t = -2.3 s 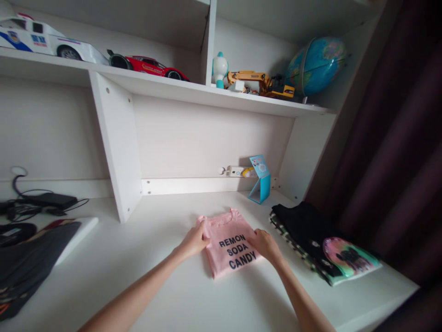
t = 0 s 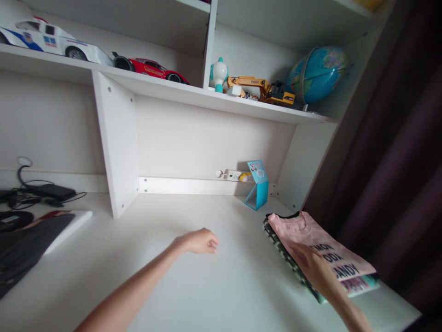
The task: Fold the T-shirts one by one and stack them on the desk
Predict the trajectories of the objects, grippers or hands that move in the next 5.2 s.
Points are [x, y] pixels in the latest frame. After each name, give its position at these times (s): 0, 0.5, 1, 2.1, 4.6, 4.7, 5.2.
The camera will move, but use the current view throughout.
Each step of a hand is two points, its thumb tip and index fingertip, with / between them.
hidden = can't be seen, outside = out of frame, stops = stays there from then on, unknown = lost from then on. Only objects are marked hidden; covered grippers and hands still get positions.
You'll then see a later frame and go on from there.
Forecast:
dark gray T-shirt with orange print: [26, 247] [6, 253] outside [209, 273] [203, 220] [198, 239] [200, 263]
right hand: [294, 253]/[290, 247] [260, 268]/[257, 267] [260, 270]/[257, 267] [254, 264]/[247, 251] [262, 230]/[257, 230] [261, 252]/[257, 255] [237, 214]/[235, 210]

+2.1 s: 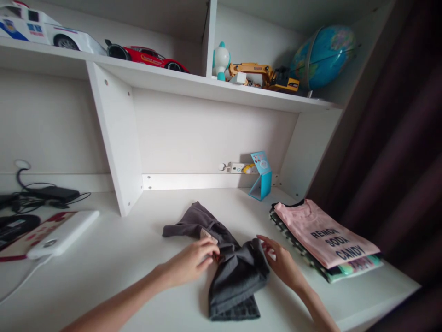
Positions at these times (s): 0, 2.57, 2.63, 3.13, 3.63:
dark gray T-shirt with orange print: [224, 263] [214, 212] [212, 231] [213, 254] [211, 248]
right hand: [265, 252]/[257, 240] [274, 219]/[267, 219] [273, 240]/[268, 243] [244, 205]/[241, 202] [235, 202]/[238, 201]

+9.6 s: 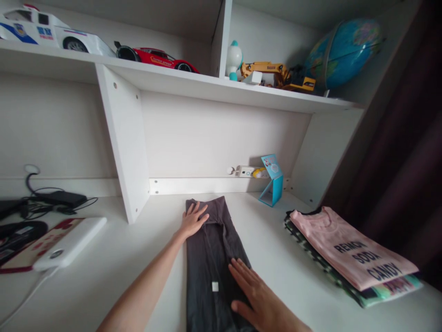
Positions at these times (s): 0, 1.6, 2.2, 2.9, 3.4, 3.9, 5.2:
dark gray T-shirt with orange print: [214, 263] [244, 293] [224, 254] [227, 233] [223, 244] [224, 238] [218, 270]
left hand: [207, 216]/[206, 207] [209, 315]/[222, 318] [201, 223]/[201, 221] [205, 208]/[206, 204] [179, 212]/[187, 203] [188, 211]/[192, 202] [221, 243]/[215, 225]

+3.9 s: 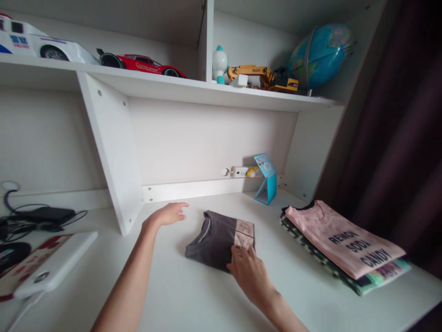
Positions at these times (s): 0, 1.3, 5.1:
dark gray T-shirt with orange print: [221, 242] [216, 276] [216, 276]
black-and-white striped T-shirt: [311, 251] [311, 251] outside
left hand: [184, 217]/[188, 207] [219, 247]/[213, 229] outside
right hand: [232, 265]/[230, 252] [222, 255]/[225, 234] [199, 230]/[204, 220]

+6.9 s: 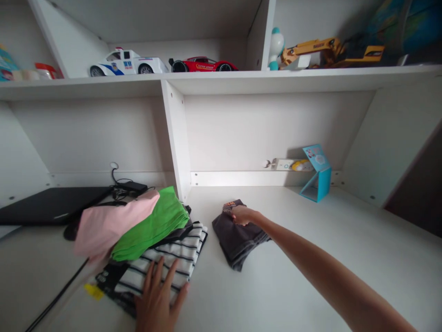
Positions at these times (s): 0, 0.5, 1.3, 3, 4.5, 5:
dark gray T-shirt with orange print: [238, 235] [144, 211] [174, 234] stops
black-and-white striped T-shirt: [169, 261] [169, 261] [193, 243] [188, 252] stops
black T-shirt with white print: [110, 279] [110, 279] [118, 276] [316, 277] [319, 203] [285, 230]
left hand: [180, 284]/[177, 264] [185, 277]/[182, 258] [188, 261]/[191, 265] [232, 250]/[236, 239] [231, 161]/[233, 164] [254, 254]/[252, 266]
right hand: [219, 204]/[219, 203] [188, 199]/[191, 201] [201, 243]/[200, 245] [416, 259]/[404, 253] [374, 159]/[371, 160] [339, 213]/[337, 216]

